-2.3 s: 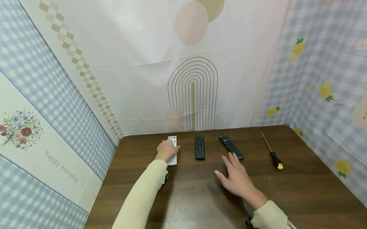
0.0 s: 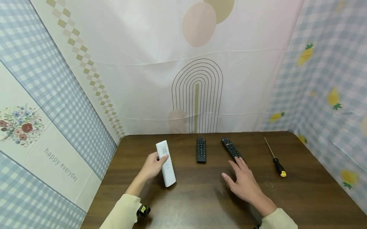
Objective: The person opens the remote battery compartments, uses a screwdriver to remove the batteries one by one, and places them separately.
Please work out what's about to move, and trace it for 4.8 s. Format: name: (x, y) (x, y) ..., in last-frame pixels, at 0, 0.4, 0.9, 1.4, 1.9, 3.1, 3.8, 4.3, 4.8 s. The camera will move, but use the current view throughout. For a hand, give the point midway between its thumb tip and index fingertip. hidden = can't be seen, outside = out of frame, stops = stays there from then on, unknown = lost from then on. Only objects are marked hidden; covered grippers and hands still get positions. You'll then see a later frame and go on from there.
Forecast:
white remote control: (166, 163) (166, 162) (170, 159) (178, 160) (179, 161) (182, 166) stops
white battery cover: (169, 176) (169, 175) (178, 171) (187, 170) hidden hidden hidden hidden hidden
left hand: (169, 156) (168, 154) (171, 152) (177, 154) (179, 156) (183, 161) stops
right hand: (227, 166) (227, 166) (224, 161) (210, 164) (187, 173) stops

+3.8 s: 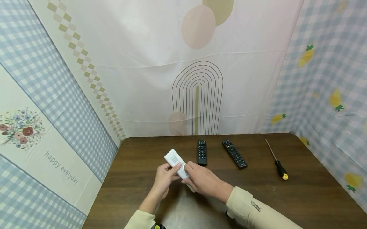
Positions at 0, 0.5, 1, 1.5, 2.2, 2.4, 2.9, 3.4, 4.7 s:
white remote control: (182, 169) (182, 169) (183, 170) (181, 168) (181, 168) (180, 167) (179, 167) (178, 167) (170, 162)
left hand: (182, 164) (183, 164) (184, 164) (183, 163) (183, 163) (181, 162) (178, 162) (177, 162) (171, 153)
right hand: (186, 177) (186, 177) (186, 177) (185, 176) (186, 175) (187, 174) (191, 170) (195, 166) (213, 162)

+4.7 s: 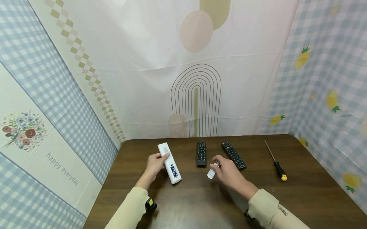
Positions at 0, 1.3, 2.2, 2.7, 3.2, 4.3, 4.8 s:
white battery cover: (212, 172) (209, 171) (206, 171) (208, 169) (206, 170) (187, 168) (183, 165)
left hand: (170, 154) (168, 153) (169, 154) (167, 158) (166, 171) stops
right hand: (212, 164) (212, 166) (210, 167) (211, 167) (209, 170) (191, 176) (187, 172)

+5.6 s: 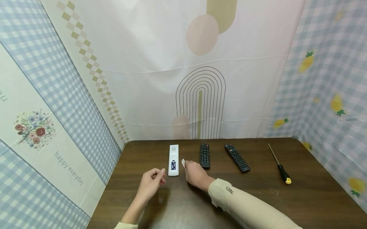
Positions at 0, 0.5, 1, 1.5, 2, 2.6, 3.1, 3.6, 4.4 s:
left hand: (167, 173) (166, 173) (165, 173) (166, 173) (168, 173) (173, 173) (185, 170) (203, 154) (208, 152)
right hand: (187, 169) (186, 173) (187, 172) (185, 172) (204, 172) (223, 172) (225, 172) stops

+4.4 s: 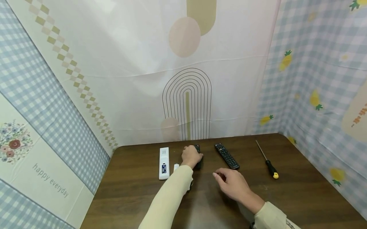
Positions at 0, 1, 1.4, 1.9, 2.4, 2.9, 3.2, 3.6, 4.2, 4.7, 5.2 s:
short black remote control: (197, 156) (196, 154) (188, 165) (186, 167) (188, 167) (188, 171) (189, 173) (189, 169) (192, 166) (193, 168) (196, 170)
left hand: (199, 153) (199, 153) (191, 160) (189, 161) (191, 163) (192, 168) (193, 168) (190, 163) (190, 162) (193, 164) (195, 166)
right hand: (214, 174) (214, 174) (217, 174) (216, 175) (216, 175) (216, 175) (215, 175) (213, 176) (194, 175) stops

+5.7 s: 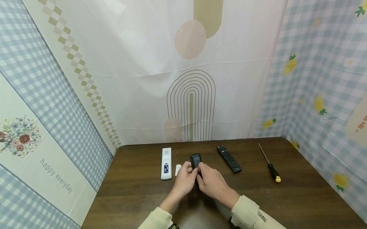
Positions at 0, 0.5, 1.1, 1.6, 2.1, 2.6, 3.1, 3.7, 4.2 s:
short black remote control: (198, 172) (198, 172) (198, 172) (198, 173) (195, 167) (196, 162) stops
black battery cover: hidden hidden (203, 178) (207, 177) (211, 180) (215, 180) (215, 180) (216, 181) (214, 178)
left hand: (199, 167) (198, 168) (198, 168) (197, 167) (194, 161) (195, 155) stops
right hand: (199, 173) (200, 174) (200, 176) (202, 175) (207, 174) (211, 173) (211, 175) (211, 176) (213, 179)

